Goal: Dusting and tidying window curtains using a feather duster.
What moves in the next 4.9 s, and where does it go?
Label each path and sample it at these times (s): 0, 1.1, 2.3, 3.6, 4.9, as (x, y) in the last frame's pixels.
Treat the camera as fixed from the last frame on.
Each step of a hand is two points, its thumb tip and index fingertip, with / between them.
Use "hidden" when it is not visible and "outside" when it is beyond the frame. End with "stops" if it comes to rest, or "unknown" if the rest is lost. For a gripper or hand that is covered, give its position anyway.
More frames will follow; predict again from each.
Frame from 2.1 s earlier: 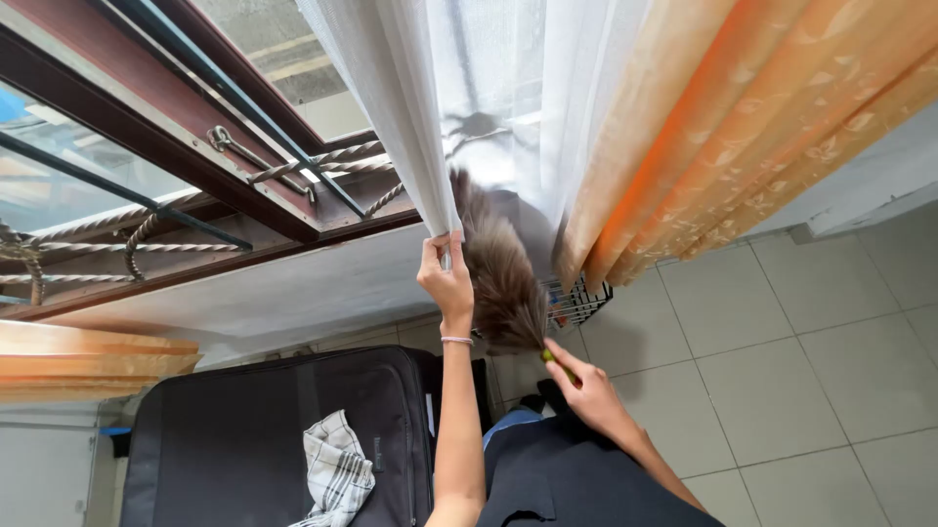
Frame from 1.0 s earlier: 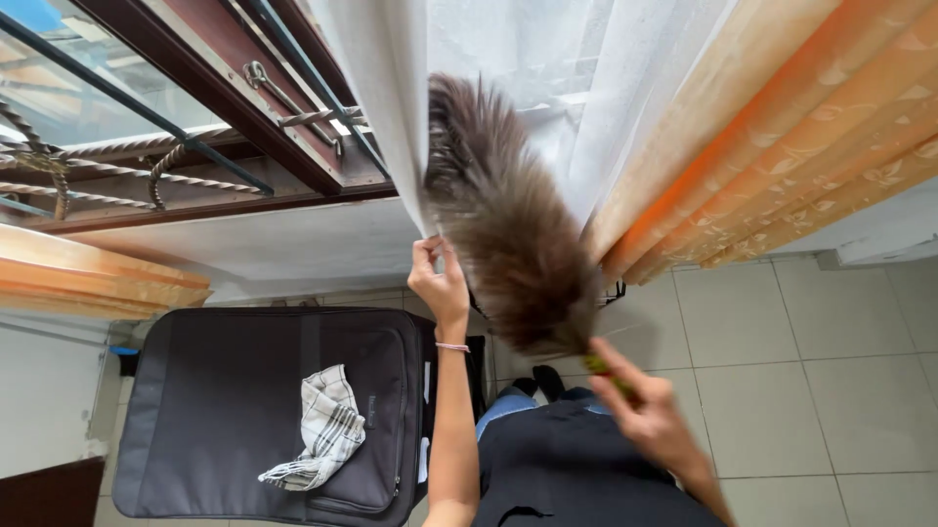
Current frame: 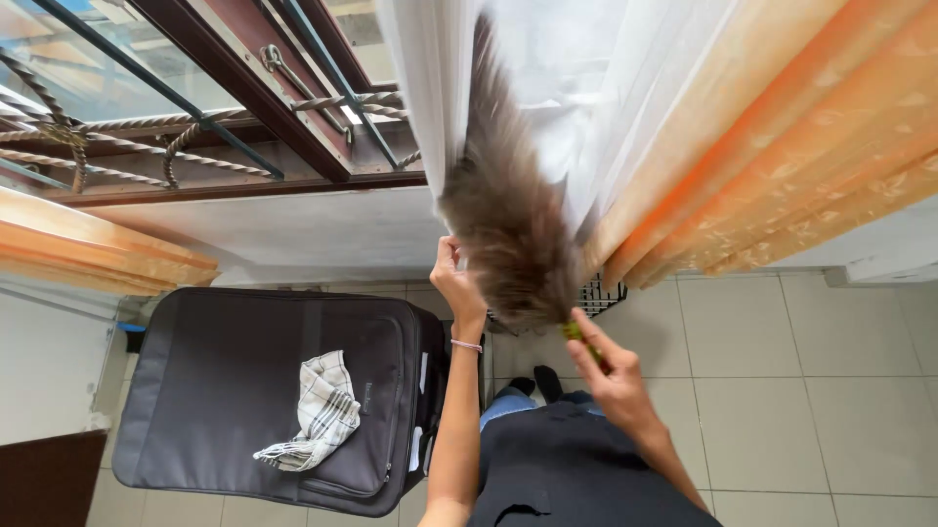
brown feather duster: (510, 227) (518, 238) (602, 296) (567, 326) (603, 235)
white sheer curtain: (542, 95) (531, 91) (587, 83) (505, 88) (504, 67)
left hand: (470, 254)/(469, 255) (460, 246)/(463, 246) (620, 165)/(576, 142) (474, 191)/(471, 190) (477, 194)/(480, 185)
right hand: (571, 350)/(573, 310) (597, 352)/(590, 314) (639, 372)/(637, 349) (598, 367)/(612, 380) (638, 342)/(641, 363)

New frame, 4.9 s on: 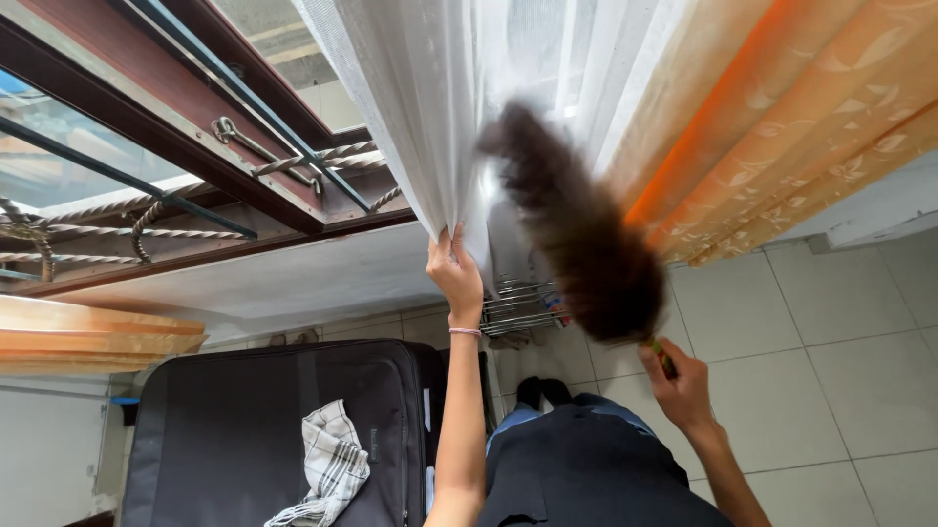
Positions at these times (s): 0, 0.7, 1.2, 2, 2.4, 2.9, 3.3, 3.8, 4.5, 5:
brown feather duster: (589, 249) (567, 303) (539, 275) (590, 301) (609, 293) (644, 184) (538, 214) (591, 255) (568, 338) (598, 316)
white sheer curtain: (462, 102) (491, 99) (506, 100) (559, 75) (570, 70) (442, 85) (496, 90) (486, 86) (505, 80) (584, 79)
left hand: (457, 231)/(458, 220) (465, 232)/(467, 218) (489, 235)/(484, 221) (569, 126)/(552, 108) (572, 115)/(562, 118) (480, 196)/(468, 183) (510, 222)/(505, 212) (494, 221)/(484, 213) (509, 194)/(517, 177) (629, 149)/(586, 120)
right hand: (643, 352)/(650, 371) (627, 384)/(634, 404) (577, 363)/(584, 382) (626, 371)/(653, 402) (647, 375)/(660, 408) (651, 332)/(663, 355) (564, 313)/(563, 316) (631, 366)/(634, 390) (614, 394)/(631, 424) (630, 379)/(647, 413)

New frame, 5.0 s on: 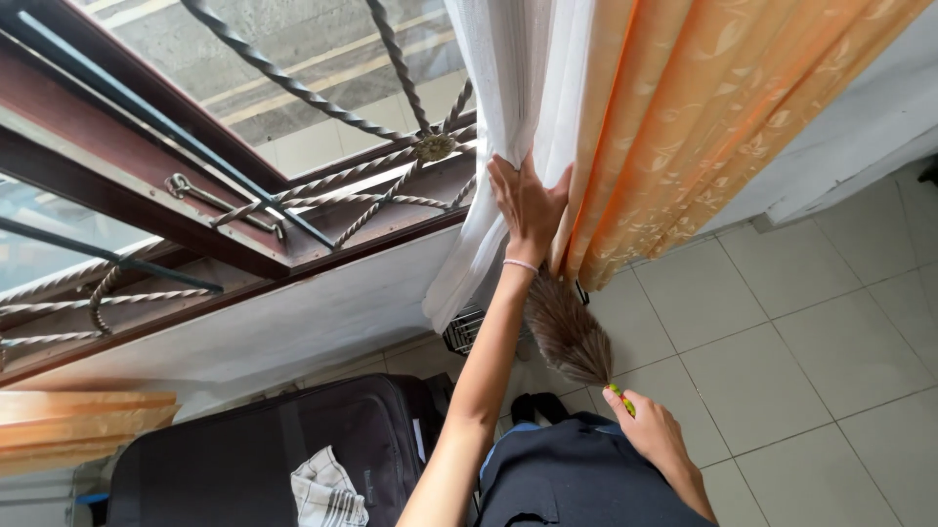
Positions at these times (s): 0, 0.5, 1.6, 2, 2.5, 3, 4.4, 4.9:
brown feather duster: (569, 332) (577, 325) (469, 305) (525, 309) (497, 331) (643, 278) (711, 288) (665, 253)
white sheer curtain: (520, 110) (516, 102) (374, 146) (376, 160) (417, 143) (420, 149) (540, 75) (414, 104)
orange patterned curtain: (703, 124) (703, 124) (703, 124) (703, 124) (703, 124) (687, 140) (798, 84) (748, 74)
left hand: (572, 170)/(529, 147) (543, 139)/(532, 143) (371, 230)/(371, 245) (370, 238)/(372, 254) (419, 231)/(410, 233) (409, 222)/(409, 241) (524, 140)/(513, 141) (423, 196)/(414, 193)
right hand: (607, 391)/(629, 422) (616, 394)/(642, 424) (530, 384)/(542, 392) (604, 380)/(612, 403) (548, 396)/(557, 420) (679, 383)/(662, 416) (728, 401)/(703, 439) (695, 373)/(676, 408)

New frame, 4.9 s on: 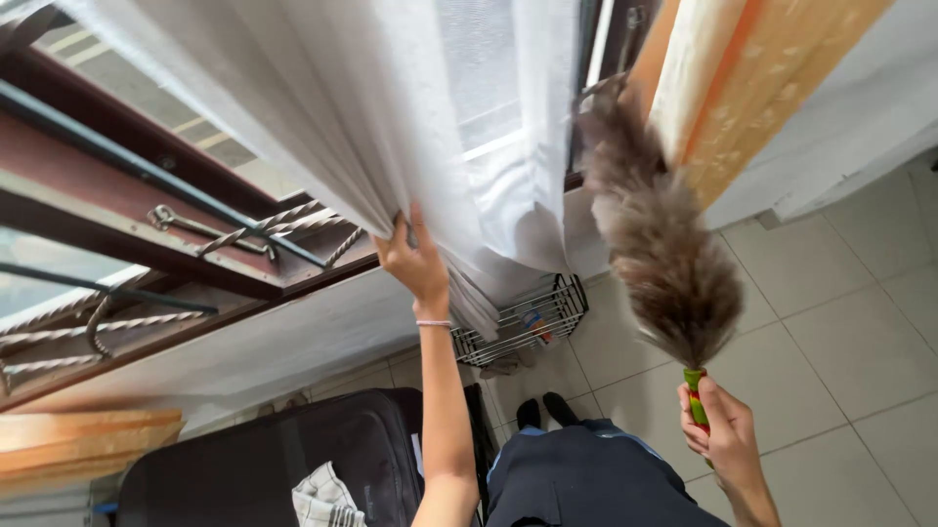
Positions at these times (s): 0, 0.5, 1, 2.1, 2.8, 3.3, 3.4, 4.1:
brown feather duster: (667, 256) (539, 150) (552, 308) (519, 326) (539, 346) (579, 310) (579, 273) (515, 303)
white sheer curtain: (403, 117) (400, 136) (351, 148) (371, 139) (442, 152) (420, 133) (414, 110) (411, 178)
orange patterned curtain: (740, 81) (694, 107) (639, 135) (660, 149) stops
left hand: (416, 210)/(408, 206) (470, 253)/(463, 250) (423, 249)/(414, 246) (449, 252)/(441, 236) (488, 128)/(326, 96) (412, 258)/(420, 257) (441, 255)/(428, 276) (447, 365)/(445, 359)
right hand: (702, 379)/(684, 415) (559, 304)/(560, 300) (600, 373)/(614, 392) (570, 390)/(586, 419) (619, 405)/(640, 436) (716, 394)/(715, 394) (729, 373)/(732, 365) (594, 343)/(586, 329)

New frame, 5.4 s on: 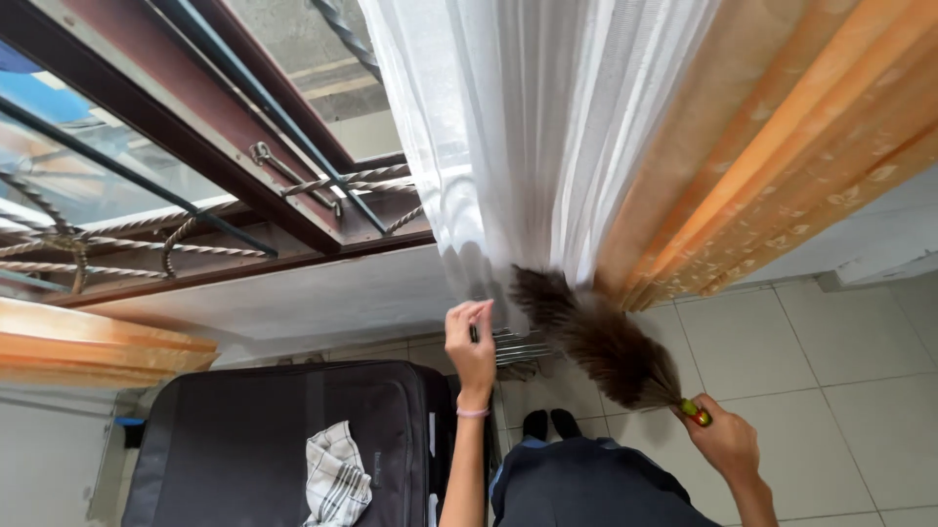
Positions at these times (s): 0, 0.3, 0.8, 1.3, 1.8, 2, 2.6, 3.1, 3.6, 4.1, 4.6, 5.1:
brown feather duster: (608, 348) (682, 331) (751, 341) (844, 283) (884, 310) (897, 296) (903, 294) (933, 283) (928, 145) outside (836, 281) (788, 218)
white sheer curtain: (520, 132) (520, 132) (520, 132) (520, 132) (520, 132) (520, 132) (645, 128) (693, 127) (757, 77) (721, 89) (692, 85) (510, 118)
orange patterned curtain: (777, 146) (777, 146) (777, 146) (765, 99) (802, 110) (802, 110) (802, 110) (894, 73) (848, 76) (892, 174) (806, 148) (741, 113)
left hand: (486, 309)/(490, 303) (625, 215)/(617, 199) (665, 192)/(647, 169) (588, 198)/(604, 211) (433, 9)/outside unknown
right hand: (679, 410)/(692, 418) (713, 437)/(711, 451) (736, 448)/(741, 474) (694, 398)/(694, 439) (745, 387)/(727, 413) (758, 390)/(735, 427) (756, 404)/(748, 436) (763, 375)/(755, 408) (720, 206)/(768, 200) (775, 325)/(794, 373) (687, 339)/(686, 361) (685, 361)/(654, 351)

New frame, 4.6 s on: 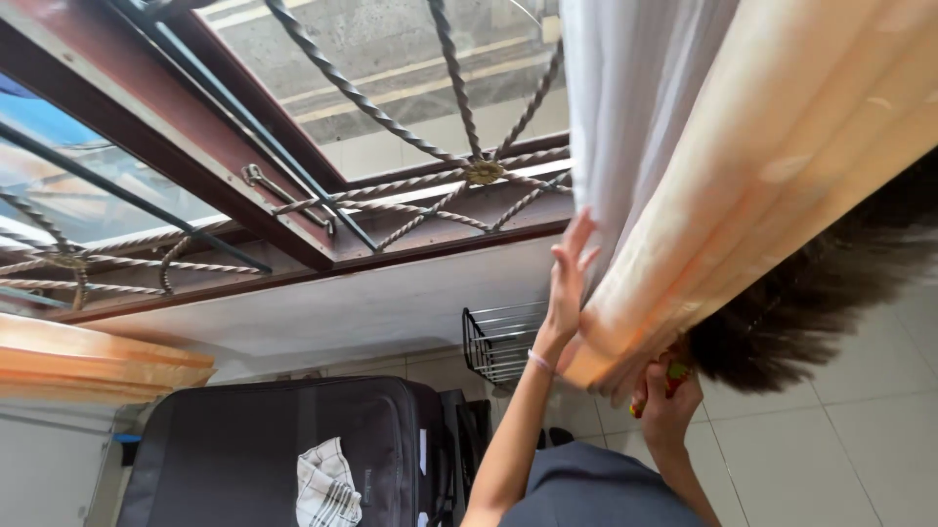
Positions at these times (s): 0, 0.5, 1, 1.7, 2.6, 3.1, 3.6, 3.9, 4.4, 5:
brown feather duster: (799, 307) (749, 244) (807, 352) (620, 130) (639, 194) (609, 355) (562, 317) (606, 364) (586, 339) (730, 446)
white sheer curtain: (638, 117) (445, 153) stops
orange patterned curtain: (762, 176) (654, 155) (659, 171) (691, 184) (739, 201) (627, 179) (634, 207) (637, 224) (767, 277) (805, 301)
left hand: (561, 252)/(591, 210) (594, 239)/(560, 211) (511, 235)/(524, 224) (518, 244)/(528, 239) (535, 259)/(544, 255) (487, 250)/(492, 238) (502, 261)/(510, 254) (480, 262)/(486, 253) (557, 307)/(558, 298) (590, 285)/(599, 255)
right hand: (654, 363)/(655, 385) (649, 386)/(622, 375) (676, 389)/(657, 395) (583, 242)/(608, 233) (601, 340)/(601, 360) (649, 450)/(652, 469) (566, 414)/(574, 411) (634, 455)/(647, 480) (625, 441)/(632, 451) (758, 516)/outside

